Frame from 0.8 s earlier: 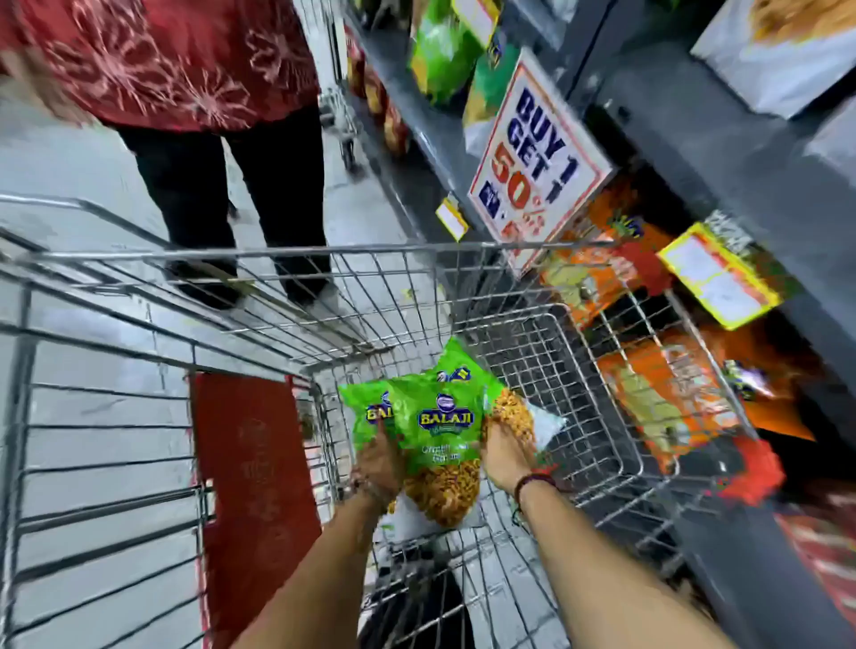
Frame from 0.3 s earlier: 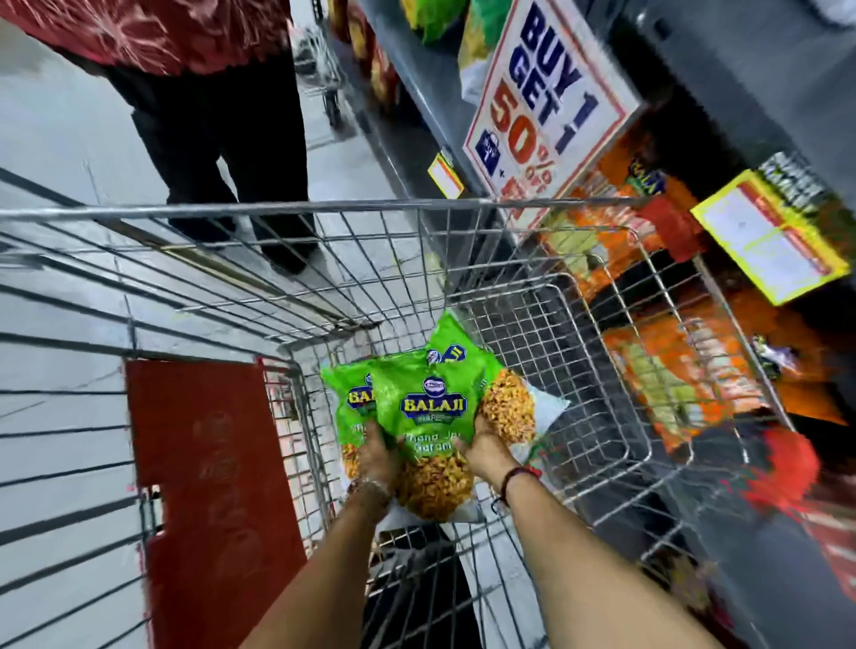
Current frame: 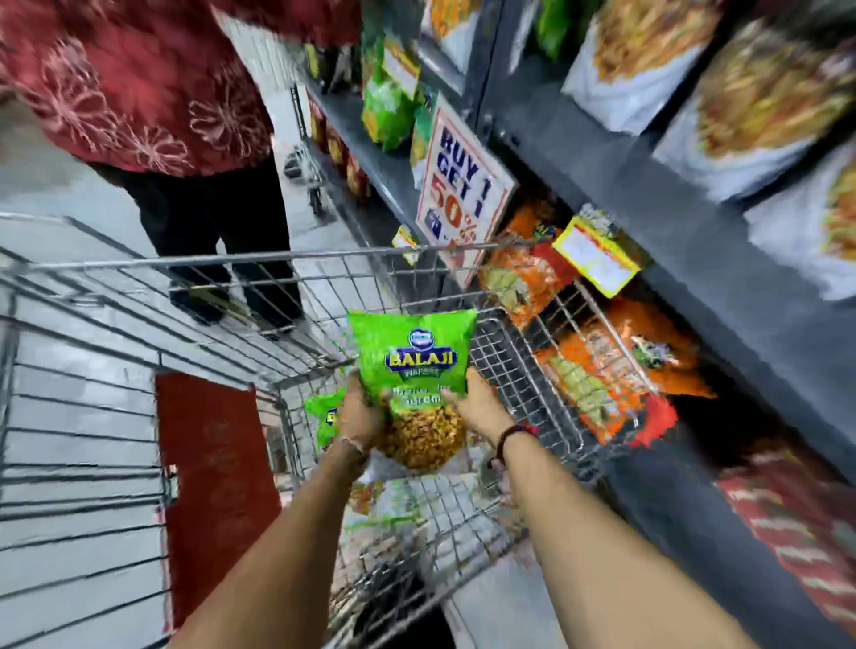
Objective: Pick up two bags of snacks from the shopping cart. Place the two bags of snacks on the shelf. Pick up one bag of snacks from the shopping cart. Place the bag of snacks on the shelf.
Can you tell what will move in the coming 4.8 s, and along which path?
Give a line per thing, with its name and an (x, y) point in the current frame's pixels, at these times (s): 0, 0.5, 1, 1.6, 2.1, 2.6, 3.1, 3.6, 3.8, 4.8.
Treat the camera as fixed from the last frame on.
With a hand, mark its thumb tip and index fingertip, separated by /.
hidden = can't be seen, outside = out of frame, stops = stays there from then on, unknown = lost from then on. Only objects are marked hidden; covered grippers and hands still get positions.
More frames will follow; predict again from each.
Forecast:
green Balaji snack bag: (416, 392) outside outside outside stops
green Balaji snack bag: (438, 397) (438, 397) (438, 397) (438, 397) (438, 397) (443, 417) (483, 363) outside outside outside
left hand: (391, 395)/(366, 375) outside outside (743, 361)/(711, 341) (425, 423)/(409, 424) (435, 424)/(421, 430) (465, 356)/(456, 349) (830, 417)/(834, 376) outside outside
right hand: (441, 393)/(449, 381) outside outside outside (484, 373)/(490, 356) (455, 419)/(457, 393) (498, 380)/(510, 360) outside outside outside

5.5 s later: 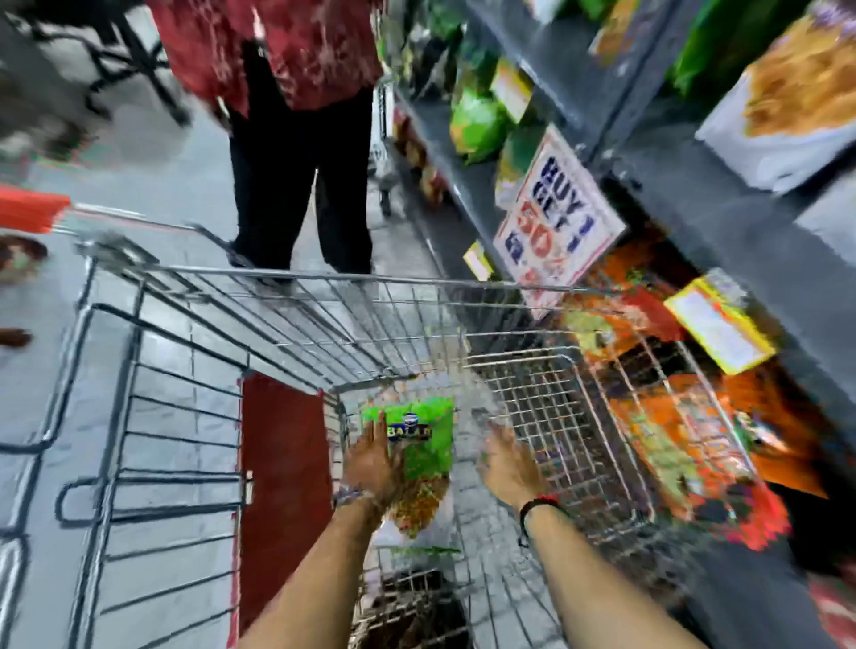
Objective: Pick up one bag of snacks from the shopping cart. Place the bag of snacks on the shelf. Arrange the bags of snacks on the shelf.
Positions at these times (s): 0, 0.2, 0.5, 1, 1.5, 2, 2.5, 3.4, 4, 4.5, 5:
green Balaji snack bag: (417, 468) (411, 466) (411, 468) (444, 428) outside hidden hidden hidden hidden hidden hidden
left hand: (409, 438)/(378, 411) (402, 455)/(368, 438) (393, 454)/(376, 453) (407, 405)/(405, 404) outside unknown
right hand: (477, 450)/(483, 413) (426, 465)/(450, 440) (410, 458)/(442, 443) (443, 425)/(470, 409) outside unknown

